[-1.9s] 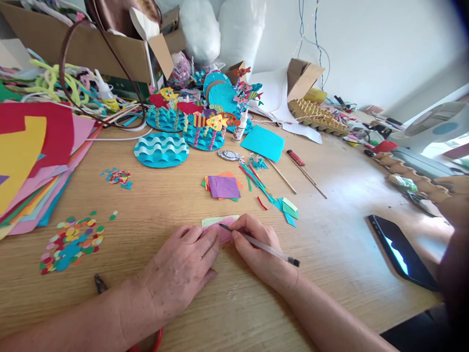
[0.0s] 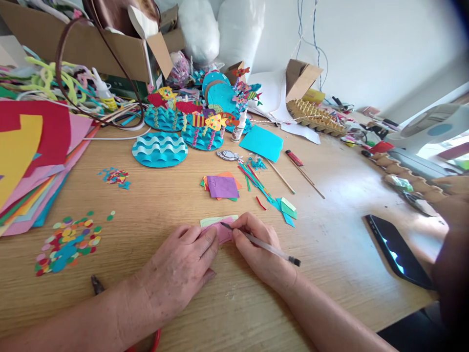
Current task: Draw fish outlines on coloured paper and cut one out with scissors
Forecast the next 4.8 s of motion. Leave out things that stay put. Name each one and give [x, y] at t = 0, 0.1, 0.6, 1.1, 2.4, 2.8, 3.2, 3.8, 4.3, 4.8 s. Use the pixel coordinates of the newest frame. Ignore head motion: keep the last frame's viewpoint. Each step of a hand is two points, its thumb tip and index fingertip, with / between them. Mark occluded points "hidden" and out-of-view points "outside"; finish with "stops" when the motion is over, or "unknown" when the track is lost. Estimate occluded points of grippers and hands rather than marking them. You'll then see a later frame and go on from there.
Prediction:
clear ballpoint pen: [260, 243] [260, 243] [260, 244] [274, 237] [268, 261] [275, 251] [263, 264] [261, 264] [262, 265] [267, 263]
left hand: [212, 265]/[221, 241] [213, 265]/[221, 240] [212, 266]/[221, 241] [208, 260]/[221, 242] [198, 250]/[219, 247] [201, 252]/[223, 247] [202, 251]/[217, 249] stops
right hand: [237, 232]/[232, 234] [237, 232]/[233, 234] [237, 232]/[234, 234] [247, 225]/[242, 225] [240, 251]/[236, 255] [247, 244]/[245, 248] [237, 254]/[231, 256] [234, 254]/[228, 255] [235, 254]/[229, 255] [240, 252]/[233, 254]

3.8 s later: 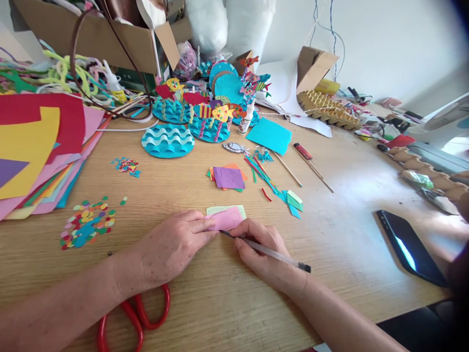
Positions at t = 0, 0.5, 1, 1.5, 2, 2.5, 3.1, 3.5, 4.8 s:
right hand: [239, 240]/[233, 241] [240, 240]/[234, 241] [245, 239]/[238, 240] [250, 237]/[243, 240] [245, 239]/[239, 240] [240, 241]/[233, 241] [240, 241]/[233, 241] [240, 240]/[234, 242] [243, 239]/[237, 241]

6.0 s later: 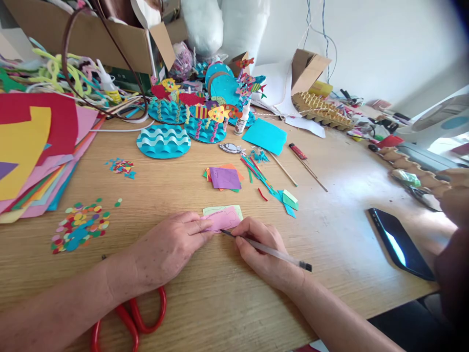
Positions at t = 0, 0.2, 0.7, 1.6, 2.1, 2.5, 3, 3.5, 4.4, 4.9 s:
clear ballpoint pen: [266, 249] [264, 249] [266, 247] [267, 248] [269, 247] [269, 248] [269, 247] [270, 246] [268, 230] [254, 228]
left hand: [204, 238]/[219, 235] [204, 238]/[219, 235] [203, 238]/[217, 236] [203, 238]/[218, 234] [204, 237]/[219, 236] [204, 238]/[217, 235] [204, 238]/[218, 235] [204, 237]/[218, 236] [197, 234]/[220, 228] [200, 233]/[206, 215]
right hand: [240, 239]/[234, 241] [239, 240]/[233, 242] [241, 239]/[236, 240] [241, 238]/[236, 241] [244, 237]/[237, 239] [244, 238]/[238, 240] [243, 237]/[238, 240] [245, 237]/[239, 239] [244, 218]/[239, 212] [239, 230]/[234, 212]

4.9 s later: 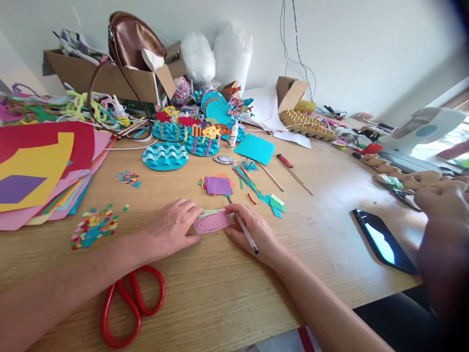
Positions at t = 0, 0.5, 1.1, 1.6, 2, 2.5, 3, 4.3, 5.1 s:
clear ballpoint pen: [243, 227] [241, 228] [241, 225] [241, 225] [240, 230] [250, 226] [245, 232] [254, 237] [251, 241]
small pink paper piece: [213, 223] [213, 224] [212, 224] [212, 224] [214, 223] [216, 190] [221, 185] [215, 185] [215, 185]
small light green paper piece: [211, 212] [212, 213] [212, 214] [213, 214] [217, 215] [215, 222] stops
left hand: [196, 233]/[202, 218] [199, 229]/[201, 222] [195, 228]/[197, 222] [196, 226]/[198, 224] [205, 224]/[207, 220] [206, 190]/[210, 191] [221, 179]/[220, 172] [201, 240]/[210, 237] [199, 242]/[212, 237]
right hand: [231, 230]/[225, 214] [230, 228]/[223, 212] [229, 228]/[225, 211] [228, 228]/[225, 211] [229, 228]/[225, 213] [237, 217]/[236, 208] [236, 220]/[230, 216] [231, 233]/[230, 235] [228, 235]/[226, 238]

